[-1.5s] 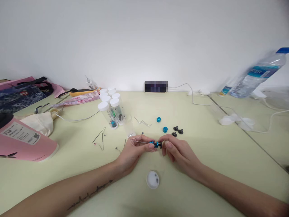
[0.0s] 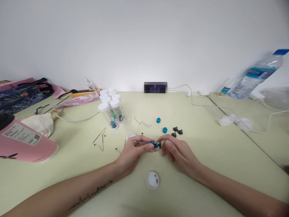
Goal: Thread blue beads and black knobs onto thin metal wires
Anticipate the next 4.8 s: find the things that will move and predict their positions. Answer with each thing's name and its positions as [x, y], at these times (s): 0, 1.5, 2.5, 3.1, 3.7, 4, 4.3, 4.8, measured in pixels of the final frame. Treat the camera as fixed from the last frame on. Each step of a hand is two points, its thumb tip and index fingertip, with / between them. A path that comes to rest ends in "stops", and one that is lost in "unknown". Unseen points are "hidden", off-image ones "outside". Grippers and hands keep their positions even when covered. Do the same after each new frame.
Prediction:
right hand: [166, 140]/[160, 146] [166, 141]/[158, 144] [166, 141]/[159, 144] [161, 147]/[161, 152] [165, 146]/[165, 154] [164, 149]/[162, 148] [164, 144]/[162, 144] [162, 148]/[161, 149]

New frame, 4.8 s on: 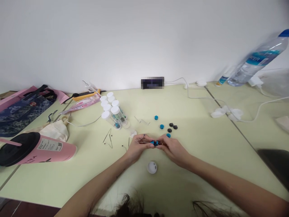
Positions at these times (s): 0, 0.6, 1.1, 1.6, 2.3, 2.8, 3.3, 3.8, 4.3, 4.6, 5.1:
wire assembly with blue beads and black knob: [155, 143] [155, 145] [152, 147] [155, 151] [161, 134] [159, 135] [155, 134] [144, 141] [140, 142] [135, 140] [136, 140]
clear plastic vial: [131, 128] [131, 128] [131, 128] [131, 128] [142, 135] [141, 136] [136, 133] [138, 136] [141, 139] [139, 138] [140, 135]
left hand: [155, 146]/[153, 142] [156, 148]/[156, 143] [153, 143]/[160, 141] [126, 134]/[112, 125] [142, 141]/[145, 130] [144, 143]/[145, 132] [139, 139]/[138, 128] [140, 140]/[141, 130] [144, 144]/[144, 132] [145, 143]/[138, 127] [143, 142]/[141, 130]
right hand: [158, 144]/[158, 145] [157, 146]/[164, 156] [164, 140]/[158, 138] [163, 140]/[160, 144] [187, 128]/[180, 128] [184, 133]/[176, 131] [183, 133]/[175, 129] [167, 144]/[156, 139] [160, 148]/[150, 144] [158, 153]/[146, 142] [164, 147]/[155, 136]

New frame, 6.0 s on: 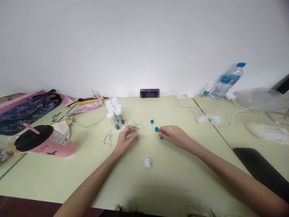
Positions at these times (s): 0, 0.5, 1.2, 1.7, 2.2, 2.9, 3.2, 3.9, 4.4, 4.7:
wire assembly with blue beads and black knob: [137, 137] [136, 136] [137, 136] [137, 138] [136, 138] [137, 146] [139, 150] hidden hidden hidden
clear plastic vial: [136, 134] [135, 132] [136, 133] [137, 134] [136, 135] [145, 142] [146, 146] [145, 147] [145, 149] [145, 150]
white vial cap: [217, 119] [217, 119] [218, 118] [218, 117] [200, 123] [159, 138] [155, 142] [152, 145] [151, 147] [151, 148]
left hand: [138, 134]/[137, 130] [138, 136]/[136, 126] [138, 134]/[138, 130] [138, 134]/[139, 129] [137, 134]/[138, 130] [146, 146]/[148, 138] [150, 150]/[151, 141] [150, 152]/[152, 143] [151, 156]/[149, 150] [151, 157]/[149, 148]

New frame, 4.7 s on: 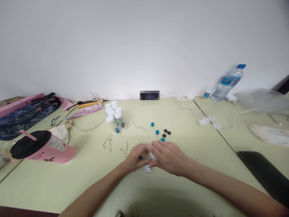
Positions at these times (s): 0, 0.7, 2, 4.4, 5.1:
clear plastic vial: [146, 156] [141, 147] [121, 128] stops
white vial cap: [152, 155] [142, 139] [118, 121] stops
left hand: [152, 163]/[150, 153] [144, 149]/[138, 135] [124, 129]/[122, 122] [144, 149]/[147, 146] [144, 149]/[147, 146]
right hand: [148, 165]/[147, 150] [148, 164]/[140, 140] [176, 127]/[170, 127] unknown

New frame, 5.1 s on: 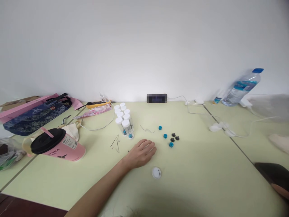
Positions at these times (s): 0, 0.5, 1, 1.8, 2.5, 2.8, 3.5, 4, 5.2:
blue bead: [160, 128] [160, 128] [159, 127] [158, 155] stops
bent wire with ball tip: [134, 150] [134, 150] [134, 150] [132, 152] [150, 150] [157, 148] [157, 149] stops
left hand: [152, 153]/[156, 150] [155, 157]/[155, 155] [155, 156]/[158, 153] [134, 153]/[136, 152] [149, 144]/[149, 148] [155, 142]/[153, 145] [155, 145]/[155, 148] [156, 147]/[156, 150] [149, 154]/[150, 147]

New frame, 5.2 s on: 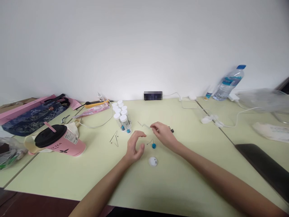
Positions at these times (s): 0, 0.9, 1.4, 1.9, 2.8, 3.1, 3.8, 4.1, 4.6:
short thin metal rod: [145, 125] [153, 119] [177, 132] [175, 137] [159, 154] [157, 159] [155, 161] stops
short thin metal rod: [149, 127] [154, 119] [178, 132] [178, 138] stops
left hand: [145, 142]/[146, 137] [146, 150]/[148, 139] [149, 149]/[151, 141] [149, 145]/[153, 138] [146, 167]/[147, 155] [155, 165]/[155, 160] [151, 164]/[151, 158] [150, 165]/[152, 160] [150, 165]/[152, 161]
right hand: [154, 127]/[151, 128] [153, 121]/[154, 118] [180, 131]/[180, 134] [179, 138]/[180, 141] [163, 151]/[163, 155] [161, 158]/[159, 160] [160, 159]/[159, 163] [160, 162]/[158, 164] [160, 162]/[158, 164]

